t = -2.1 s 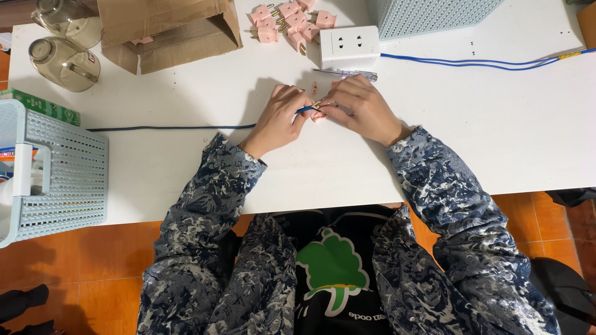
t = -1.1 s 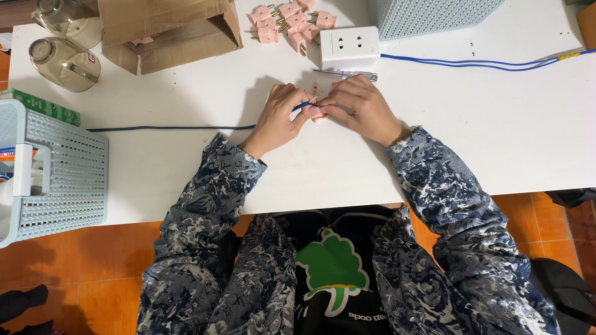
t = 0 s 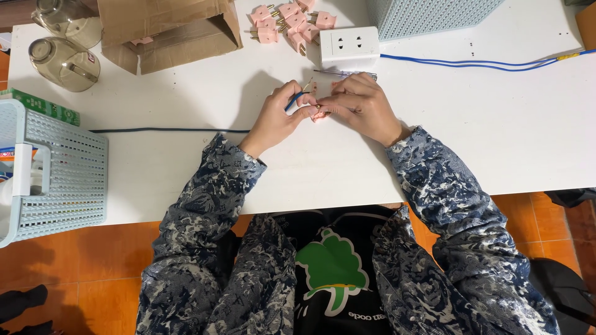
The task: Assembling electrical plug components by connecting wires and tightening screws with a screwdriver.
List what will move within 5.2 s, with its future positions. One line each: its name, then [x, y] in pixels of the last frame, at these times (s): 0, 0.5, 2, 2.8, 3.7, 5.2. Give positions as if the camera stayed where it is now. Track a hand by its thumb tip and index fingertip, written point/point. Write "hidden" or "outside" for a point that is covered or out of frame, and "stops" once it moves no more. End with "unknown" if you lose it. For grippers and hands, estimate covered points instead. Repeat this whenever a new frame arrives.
left hand: [317, 108]/[299, 107] [317, 110]/[300, 109] [312, 95]/[310, 109] [315, 103]/[310, 117] [318, 104]/[313, 116] [317, 116]/[320, 110]
right hand: [320, 108]/[322, 103] [320, 111]/[321, 106] [333, 91]/[330, 86] [335, 93]/[330, 90] [331, 100]/[326, 95] [328, 107]/[327, 101]

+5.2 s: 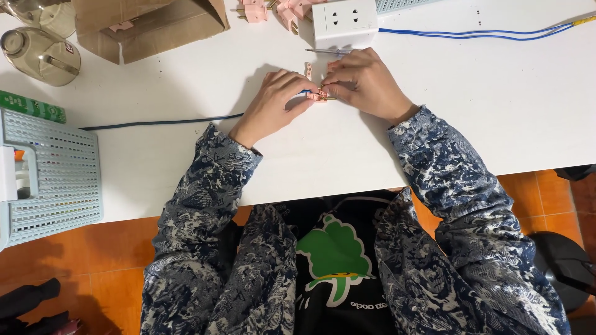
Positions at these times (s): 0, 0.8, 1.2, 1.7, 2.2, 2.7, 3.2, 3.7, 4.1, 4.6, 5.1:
clear-handled tester screwdriver: [339, 52] [339, 52] [339, 52] [339, 52] [339, 52] [339, 52] [339, 52] [339, 52] [344, 56] [343, 43] [354, 42]
right hand: [325, 91]/[323, 84] [325, 91]/[321, 88] [326, 90]/[324, 88] [328, 91]/[323, 85] [329, 89]/[325, 86] [330, 90]/[326, 88] [331, 90]/[326, 88] [337, 64]/[336, 64] [354, 59]/[357, 49] [353, 49]/[354, 42] [358, 43]/[355, 29]

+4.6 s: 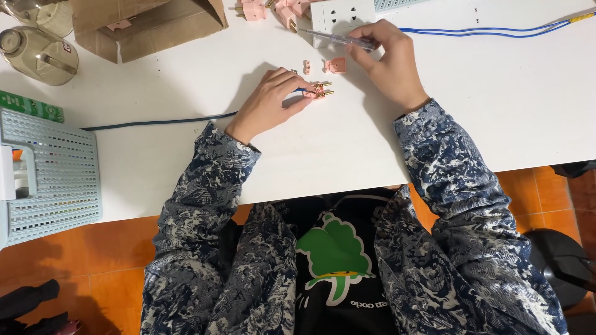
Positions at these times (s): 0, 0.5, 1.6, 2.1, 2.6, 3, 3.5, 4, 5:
clear-handled tester screwdriver: [341, 39] [352, 37] [335, 60] [333, 60] [323, 63] [321, 64] [324, 63] stops
right hand: [351, 46]/[352, 38] [356, 39]/[353, 25] [333, 64]/[334, 46] [330, 64]/[333, 46] [318, 70]/[319, 46] [316, 71]/[313, 43] [323, 65]/[316, 43] [331, 61]/[315, 49] [318, 70]/[318, 51]

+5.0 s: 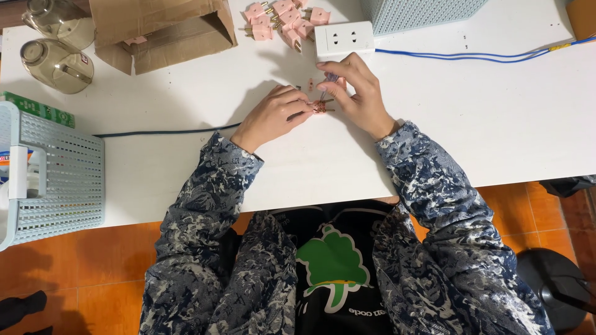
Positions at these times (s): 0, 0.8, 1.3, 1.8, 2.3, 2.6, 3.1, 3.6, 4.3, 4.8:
clear-handled tester screwdriver: [329, 82] [327, 83] [325, 82] [326, 81] [326, 81] [327, 82] [327, 82] [325, 82] [325, 82] [344, 67]
right hand: [321, 85]/[321, 68] [320, 84]/[318, 71] [327, 79]/[316, 63] [322, 82]/[319, 64] [320, 83]/[319, 66] [328, 79]/[319, 63] [320, 84]/[319, 69] [319, 86]/[319, 73] [320, 84]/[319, 71] [349, 67]/[356, 66]

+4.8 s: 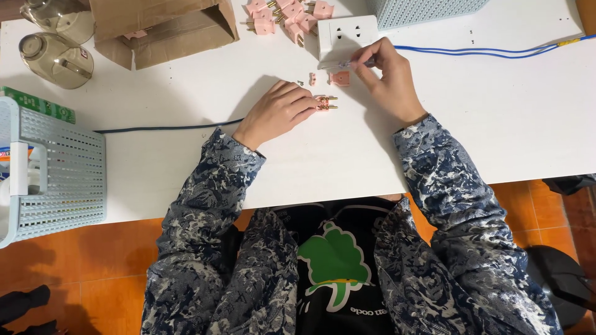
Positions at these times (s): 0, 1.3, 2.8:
clear-handled tester screwdriver: [350, 64] [338, 68] [338, 68]
right hand: [355, 64]/[363, 63] [336, 111]/[334, 104] [325, 104]/[322, 100]

